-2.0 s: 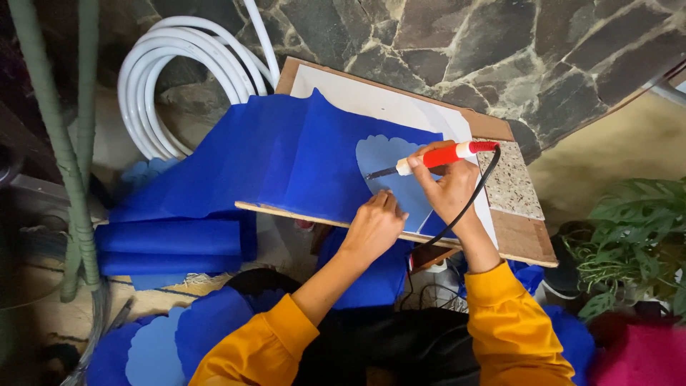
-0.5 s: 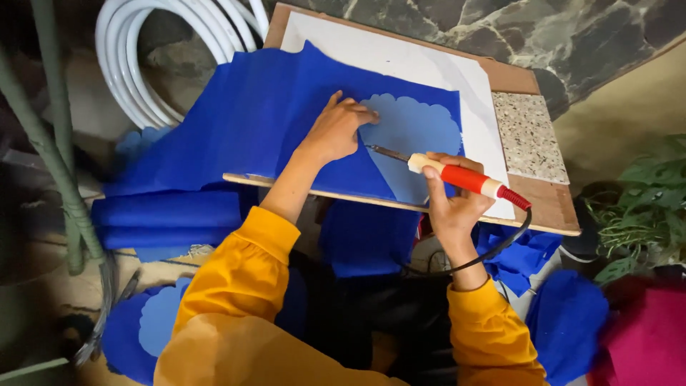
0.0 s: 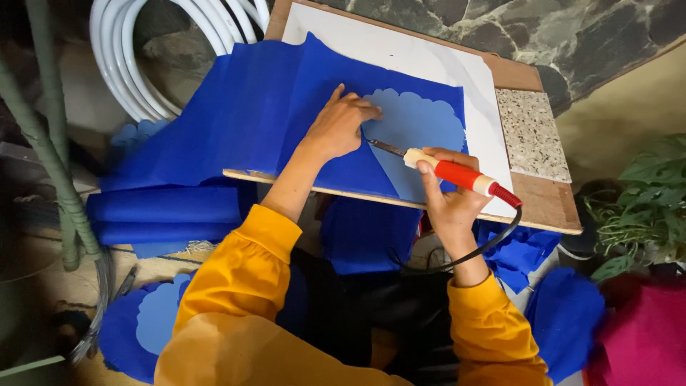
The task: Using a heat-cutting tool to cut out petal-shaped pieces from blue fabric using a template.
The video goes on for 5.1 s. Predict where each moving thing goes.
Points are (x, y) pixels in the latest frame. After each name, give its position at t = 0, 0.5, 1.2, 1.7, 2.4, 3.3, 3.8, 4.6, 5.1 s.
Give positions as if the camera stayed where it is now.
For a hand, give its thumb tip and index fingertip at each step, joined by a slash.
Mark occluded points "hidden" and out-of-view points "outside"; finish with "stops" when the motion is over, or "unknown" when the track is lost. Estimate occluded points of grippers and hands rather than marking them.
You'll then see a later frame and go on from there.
red and white heat-cutting tool: (448, 170) (455, 178) (448, 174) (446, 173) (451, 178) (463, 188) (465, 189) (472, 198) (472, 189)
left hand: (354, 124)/(379, 118) (365, 124)/(377, 120) (365, 124)/(376, 121) (363, 124)/(376, 121) (368, 125)/(376, 123) (378, 138)/(380, 121) (379, 136)/(380, 120) (383, 141)/(381, 118) (382, 141)/(381, 117)
right hand: (418, 159)/(437, 157) (424, 166)/(443, 166) (417, 164)/(437, 162) (414, 163)/(435, 161) (419, 166)/(439, 166) (430, 174)/(450, 175) (433, 177)/(452, 178) (437, 184)/(457, 185) (434, 174)/(456, 178)

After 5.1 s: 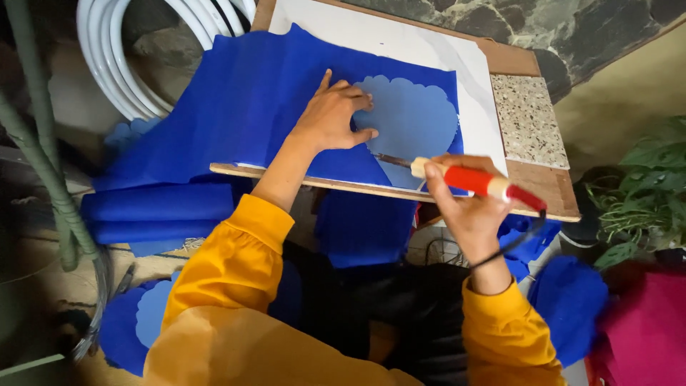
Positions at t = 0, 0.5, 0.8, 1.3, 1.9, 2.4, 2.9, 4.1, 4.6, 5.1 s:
red and white heat-cutting tool: (461, 178) (458, 167) (457, 173) (461, 186) (467, 177) (465, 178) (452, 174) (441, 178) (463, 195) (470, 198)
left hand: (373, 132)/(371, 108) (373, 132)/(373, 106) (376, 134)/(377, 117) (383, 144)/(377, 116) (381, 142)/(377, 117) (378, 140)/(377, 117) (376, 138)/(377, 117) (374, 133)/(376, 118) (381, 146)/(377, 118) (383, 149)/(378, 118)
right hand: (422, 164)/(444, 167) (417, 154)/(438, 158) (423, 158)/(437, 163) (429, 170)/(444, 172) (428, 159)/(450, 166) (426, 160)/(448, 169) (415, 155)/(434, 161) (409, 158)/(424, 165) (429, 171)/(442, 181) (434, 172)/(448, 183)

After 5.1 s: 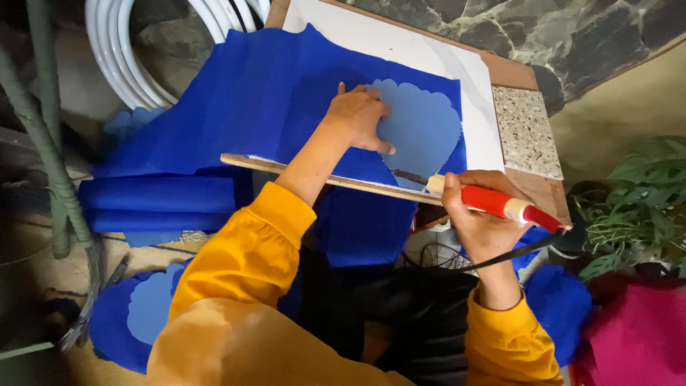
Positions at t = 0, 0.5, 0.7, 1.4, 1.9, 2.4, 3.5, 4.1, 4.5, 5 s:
red and white heat-cutting tool: (478, 197) (482, 201) (478, 198) (473, 199) (484, 212) (489, 216) (494, 223) (479, 210) (476, 208) (487, 217)
right hand: (445, 172)/(457, 183) (450, 175)/(462, 188) (446, 175)/(456, 186) (443, 174)/(455, 183) (453, 185)/(463, 195) (458, 187)/(469, 198) (464, 192)/(474, 206) (450, 183)/(463, 192) (446, 183)/(458, 192) (458, 192)/(470, 204)

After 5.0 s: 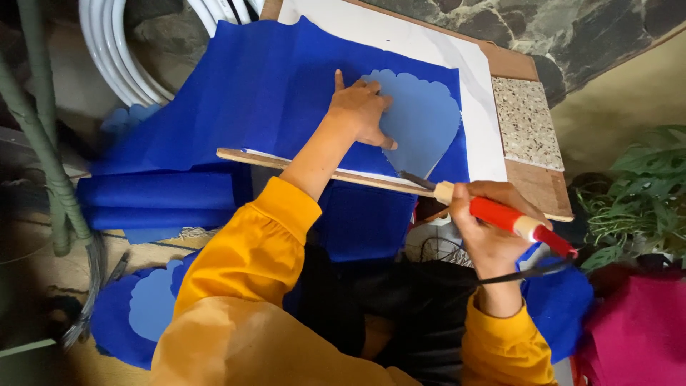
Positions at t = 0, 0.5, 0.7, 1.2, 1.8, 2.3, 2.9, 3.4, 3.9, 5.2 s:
red and white heat-cutting tool: (486, 210) (501, 221) (565, 227) (525, 168) (525, 161) stops
light blue petal template: (413, 119) (413, 119) (413, 119) (413, 119) (413, 119) (413, 119) (413, 119) (413, 119) (413, 119) (398, 140)
large blue fabric sheet: (262, 94) (262, 94) (262, 94) (262, 94) (262, 94) (262, 94) (264, 73) (263, 41) (289, 82) (289, 82)
left hand: (392, 144)/(387, 110) (393, 145)/(388, 109) (395, 148)/(389, 107) (397, 142)/(389, 110) (395, 143)/(387, 110) (371, 126)/(365, 94) (346, 116)/(345, 81) (350, 56)/(352, 39) (448, 114)/(425, 93) (398, 166)/(414, 133)
right hand: (457, 185)/(468, 197) (475, 199)/(487, 210) (531, 200)/(544, 194) (529, 165)/(521, 156) (556, 163)/(553, 141) (407, 126)/(402, 104) (412, 127)/(405, 104) (412, 125)/(405, 104) (409, 132)/(416, 108) (444, 70)/(438, 64)

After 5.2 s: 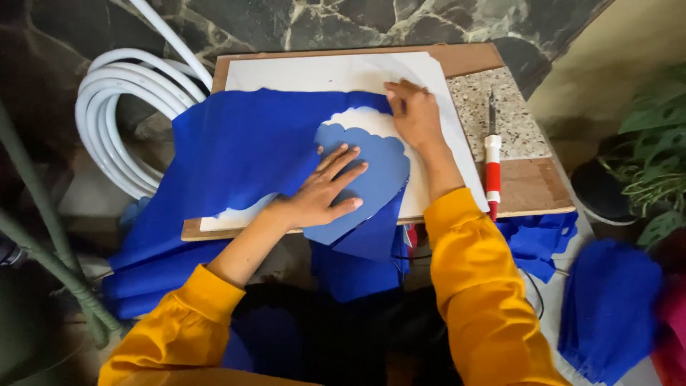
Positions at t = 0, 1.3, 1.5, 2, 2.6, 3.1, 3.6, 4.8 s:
light blue petal template: (357, 177) (354, 175) (353, 174) (360, 170) (362, 162) (362, 165) (363, 168) (359, 175)
small blue fabric offcut: (375, 236) (414, 219) (419, 223) hidden hidden hidden hidden hidden
left hand: (359, 204)/(368, 167) (355, 196)/(369, 172) (357, 194)/(368, 173) (382, 193)/(380, 158) (350, 199)/(377, 177) (360, 193)/(366, 186) (358, 187)/(365, 188) (348, 179)/(321, 135)
right hand: (385, 96)/(380, 91) (450, 214)/(430, 207) (440, 222)/(418, 218) (468, 259)/(460, 252) (496, 173)/(490, 175) (496, 173)/(495, 177) (501, 171)/(497, 173) (521, 183)/(506, 173)

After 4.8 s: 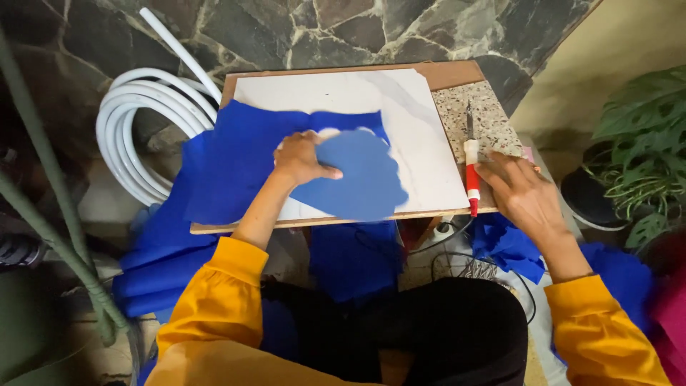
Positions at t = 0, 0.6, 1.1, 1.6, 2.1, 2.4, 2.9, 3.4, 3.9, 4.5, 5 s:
red and white heat-cutting tool: (472, 164) (472, 164) (487, 170) (458, 188) (483, 155) (477, 156) (477, 160) (477, 160) hidden hidden hidden
light blue petal template: (352, 175) (355, 200) (336, 185) (336, 184) (332, 179) (328, 180) (334, 190) (322, 195) outside outside (456, 304)
large blue fabric sheet: (236, 163) (225, 181) stops
dark blue fabric petal: hidden hidden (343, 192) (343, 190) (339, 185) (335, 187) (340, 198) hidden hidden outside (177, 365)
left hand: (341, 178)/(318, 139) (338, 194)/(353, 170) (345, 191)/(355, 170) (345, 191)/(355, 170) (334, 177)/(309, 138) (310, 175)/(278, 139) (317, 185)/(285, 163) (236, 315)/(232, 301) outside outside outside
right hand: (495, 176)/(480, 167) (496, 177)/(466, 167) (483, 174)/(481, 165) (452, 186)/(453, 178) (495, 163)/(480, 162) (491, 163)/(477, 157) (359, 189)/(382, 155) (359, 193)/(364, 181) (326, 382)/(332, 383) outside (496, 269)/(479, 264)

